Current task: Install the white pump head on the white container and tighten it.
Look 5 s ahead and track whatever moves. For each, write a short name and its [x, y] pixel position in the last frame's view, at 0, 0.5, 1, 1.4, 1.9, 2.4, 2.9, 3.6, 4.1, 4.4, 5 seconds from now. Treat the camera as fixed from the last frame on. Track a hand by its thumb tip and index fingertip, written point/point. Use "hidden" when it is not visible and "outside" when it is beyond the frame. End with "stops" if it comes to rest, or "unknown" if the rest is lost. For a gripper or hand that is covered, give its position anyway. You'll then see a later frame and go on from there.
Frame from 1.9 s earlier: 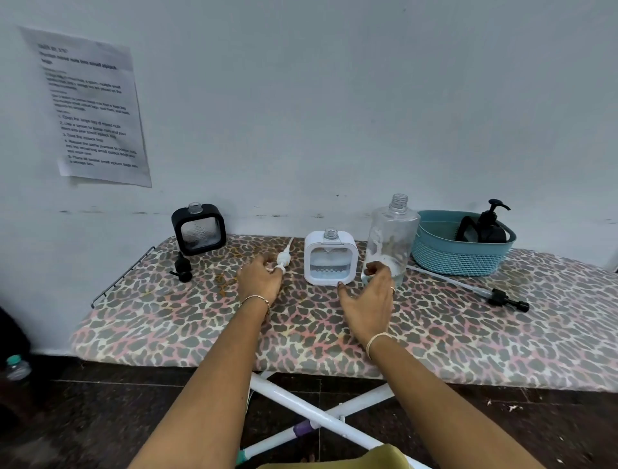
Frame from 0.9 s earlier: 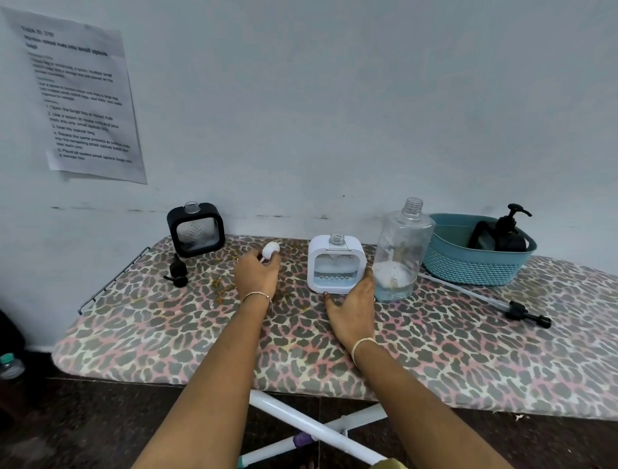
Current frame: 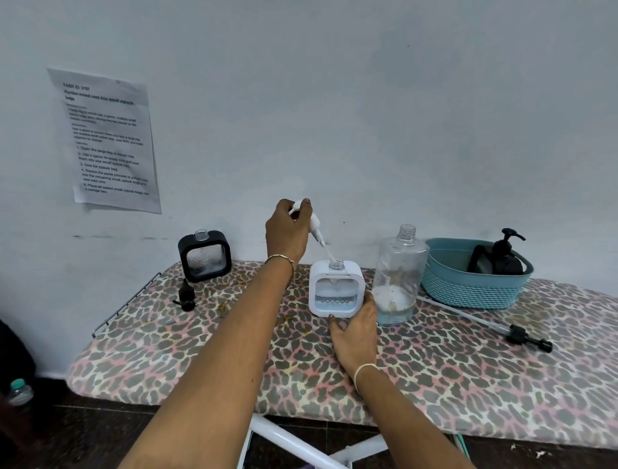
white pump head: [312, 221] [340, 254] [337, 257] [336, 252] [336, 252] [336, 252] [336, 253] [336, 256] [335, 260] stops
left hand: [306, 200]/[303, 212] [352, 246]/[341, 249] [338, 271]/[325, 259] [333, 269]/[332, 260] [332, 271]/[331, 262] [331, 269]/[326, 256] [331, 270]/[329, 259] [335, 273]/[326, 261] [329, 277]/[323, 264] [325, 276]/[319, 263] [323, 277]/[322, 266]
right hand: [331, 318]/[370, 295] [330, 318]/[368, 295] [335, 305]/[366, 279] [334, 259]/[337, 248] [328, 253]/[340, 250] [330, 252]/[338, 250] [337, 258]/[338, 246] [330, 260]/[339, 251] [326, 266]/[334, 259] stops

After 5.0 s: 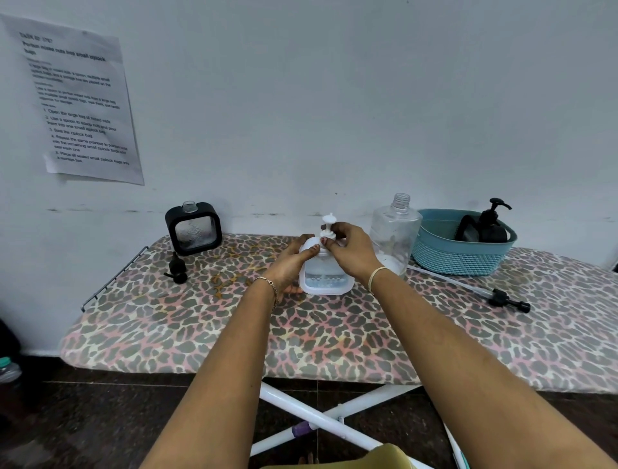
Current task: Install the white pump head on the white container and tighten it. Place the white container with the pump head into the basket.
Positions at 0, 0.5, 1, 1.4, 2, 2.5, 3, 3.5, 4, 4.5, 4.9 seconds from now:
white pump head: [327, 230] [326, 230] [327, 230] [328, 231] [327, 235] [391, 236] [517, 185] [492, 170] [465, 206] [466, 218] [467, 219]
white square container: [325, 268] [325, 268] [323, 268] [322, 268] [327, 270] [389, 279] [495, 232] [478, 206] [455, 228] [453, 233] [453, 233]
left hand: [317, 246]/[316, 236] [319, 245]/[315, 235] [318, 245]/[316, 237] [319, 246]/[315, 236] [321, 249]/[316, 240] [376, 254]/[373, 239] [453, 274]/[431, 242] [469, 259]/[432, 225] [455, 254]/[422, 224] [453, 244]/[423, 220] [451, 253]/[422, 222]
right hand: [323, 238]/[325, 229] [321, 238]/[322, 229] [321, 234]/[324, 221] [322, 232]/[326, 219] [331, 252]/[338, 231] [389, 270]/[393, 246] [502, 212]/[517, 194] [478, 186]/[489, 177] [454, 217]/[476, 215] [453, 224]/[480, 221] [456, 235]/[483, 219]

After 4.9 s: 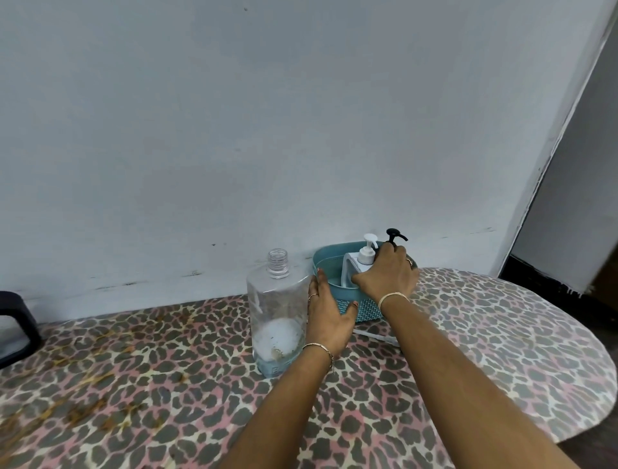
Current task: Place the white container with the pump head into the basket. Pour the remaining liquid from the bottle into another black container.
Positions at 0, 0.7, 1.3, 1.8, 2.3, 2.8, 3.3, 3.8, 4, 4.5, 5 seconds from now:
black square container: [10, 330] [10, 330] [10, 330] [11, 326] [34, 321] [135, 319] [190, 333] [194, 337] [195, 337] [199, 335] [202, 332]
clear plastic bottle: [278, 314] [278, 314] [278, 314] [278, 314] [278, 314] [278, 314] [278, 314] [278, 314] [278, 314] [278, 311] [262, 287]
left hand: [355, 301]/[320, 267] [344, 330]/[331, 295] [154, 401]/[136, 373] outside outside [75, 341]/[54, 312] [168, 343]/[150, 309] [185, 332]/[163, 311] [186, 333]/[164, 311] [170, 334]/[146, 300] [158, 330]/[152, 309]
right hand: [358, 276]/[383, 253] [340, 289]/[363, 273] [156, 395]/[177, 352] [15, 359]/[59, 300] [16, 324]/[28, 289] [91, 332]/[128, 291] [174, 349]/[201, 316] [201, 344]/[224, 314] [232, 343]/[256, 316] [238, 326]/[304, 284] [242, 317]/[257, 254]

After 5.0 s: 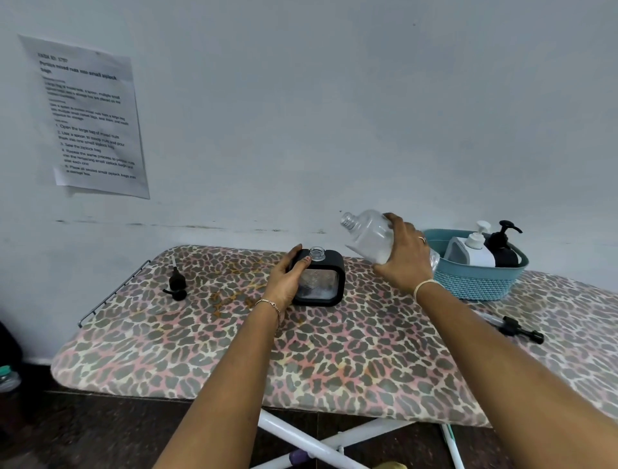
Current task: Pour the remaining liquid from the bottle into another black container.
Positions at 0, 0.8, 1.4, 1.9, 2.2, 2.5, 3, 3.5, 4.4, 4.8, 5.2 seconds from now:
clear plastic bottle: [388, 243] [378, 242] [377, 238] [376, 235] stops
right hand: [368, 263]/[386, 218] [378, 262]/[362, 214] [380, 256]/[357, 209] [382, 252]/[354, 209] [381, 252]/[353, 209] [381, 251]/[352, 209] stops

